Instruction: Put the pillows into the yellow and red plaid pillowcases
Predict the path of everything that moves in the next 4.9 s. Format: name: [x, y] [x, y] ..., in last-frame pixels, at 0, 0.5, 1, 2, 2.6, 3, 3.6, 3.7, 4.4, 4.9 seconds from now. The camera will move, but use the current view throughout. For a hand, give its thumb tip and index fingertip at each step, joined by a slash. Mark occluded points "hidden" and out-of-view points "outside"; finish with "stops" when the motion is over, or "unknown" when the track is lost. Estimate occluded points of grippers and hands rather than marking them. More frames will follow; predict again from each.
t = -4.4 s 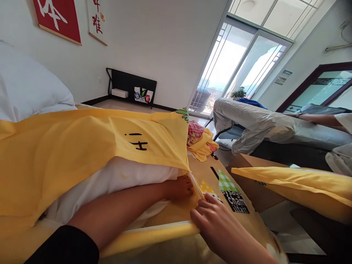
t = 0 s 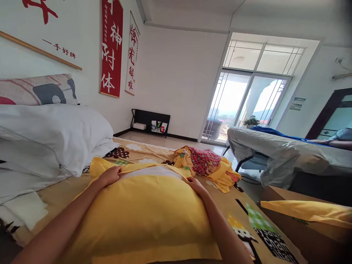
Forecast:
yellow pillowcase: [146, 211] [147, 210] [159, 212] [159, 216] [158, 217] [159, 217] [161, 221] [160, 222] [162, 218] [165, 210]
white pillow: [153, 172] [157, 170] [169, 167] [170, 178] [170, 185] [174, 185] [172, 181] [171, 183] [171, 180] [171, 177]
left hand: [117, 177]/[121, 175] [118, 159]/[123, 158] [121, 149]/[124, 147] [146, 173]/[152, 171] [171, 188]/[165, 194] [170, 182]/[167, 191] [169, 185]/[164, 188] [168, 186]/[161, 191] [152, 182]/[148, 187] [155, 186]/[156, 184]
right hand: [183, 178]/[185, 179] [189, 175]/[190, 173] [228, 169]/[224, 168] [202, 187]/[195, 181] [177, 190]/[178, 200] [183, 189]/[182, 192] [185, 191]/[187, 200] [186, 190]/[188, 198] [201, 196]/[200, 204] [191, 182]/[189, 183]

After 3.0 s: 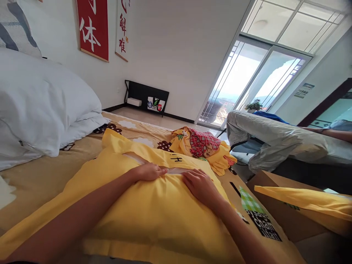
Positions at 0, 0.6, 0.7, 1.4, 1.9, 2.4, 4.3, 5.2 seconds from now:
yellow pillowcase: [154, 205] [155, 208] [155, 210] [157, 206] [161, 200] [146, 190] [135, 197] [134, 199]
white pillow: [172, 171] [170, 166] [169, 169] [169, 165] [169, 163] [161, 160] [188, 169] [181, 168]
left hand: [168, 169]/[164, 176] [166, 172]/[160, 173] [166, 173]/[157, 177] [146, 168]/[142, 173] [150, 173]/[152, 170] [132, 152]/[134, 154] [119, 159]/[118, 160] [126, 158]/[120, 158]
right hand: [183, 177]/[181, 178] [184, 177]/[185, 186] [186, 177]/[187, 184] [201, 183]/[198, 189] [193, 170]/[189, 169] [176, 177]/[171, 180] unknown

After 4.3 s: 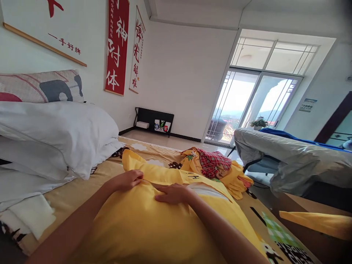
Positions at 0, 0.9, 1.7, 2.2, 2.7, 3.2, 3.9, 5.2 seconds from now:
left hand: [141, 181]/[140, 182] [147, 180]/[142, 180] [148, 177]/[140, 178] [146, 174]/[141, 176] [144, 177]/[142, 178] [144, 176]/[140, 178] [141, 172]/[142, 171] [144, 171]/[140, 174]

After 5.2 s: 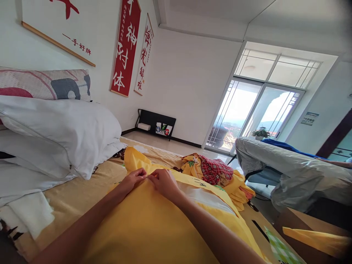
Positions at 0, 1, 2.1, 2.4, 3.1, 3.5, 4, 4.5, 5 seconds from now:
yellow pillowcase: [157, 222] [155, 225] [158, 225] [158, 224] [171, 223] [173, 225] [182, 231] [183, 240] [182, 237]
white pillow: [203, 197] [203, 197] [207, 197] [219, 201] [175, 185] [182, 190] [207, 201] [232, 212] [232, 217]
left hand: [148, 175]/[143, 178] [148, 174]/[144, 177] [143, 173]/[140, 176] [144, 174]/[141, 179] [142, 170]/[137, 174] [139, 172]/[136, 177] [218, 203]/[216, 199] [212, 200]/[216, 201] [218, 206]/[223, 207]
right hand: [149, 176]/[149, 180] [153, 181]/[150, 180] [165, 178]/[162, 180] [178, 182]/[179, 185] [209, 194]/[214, 198] [230, 203]/[235, 210] [236, 204]/[236, 210] [252, 218]/[258, 228] [253, 228]/[252, 235]

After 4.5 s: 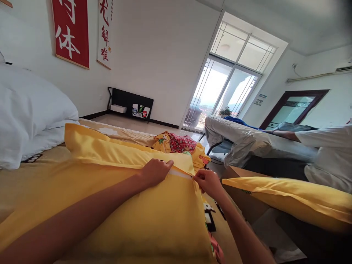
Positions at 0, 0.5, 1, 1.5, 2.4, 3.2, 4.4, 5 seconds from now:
yellow pillowcase: [132, 205] [131, 203] [129, 206] [129, 205] [126, 200] [130, 193] [131, 198] [130, 199]
white pillow: [179, 175] [179, 178] [180, 182] [180, 186] [181, 189] hidden hidden hidden
left hand: [163, 168]/[168, 168] [164, 172]/[170, 172] [164, 176]/[169, 177] [166, 181]/[169, 183] [164, 185]/[169, 186] [142, 165]/[136, 169] [144, 156]/[145, 153] [106, 165]/[109, 158]
right hand: [194, 177]/[197, 183] [196, 184]/[195, 189] [195, 184]/[196, 191] [194, 190]/[193, 190] [205, 189]/[205, 194] [189, 175]/[186, 176] [146, 157]/[146, 154] [172, 177]/[170, 170]

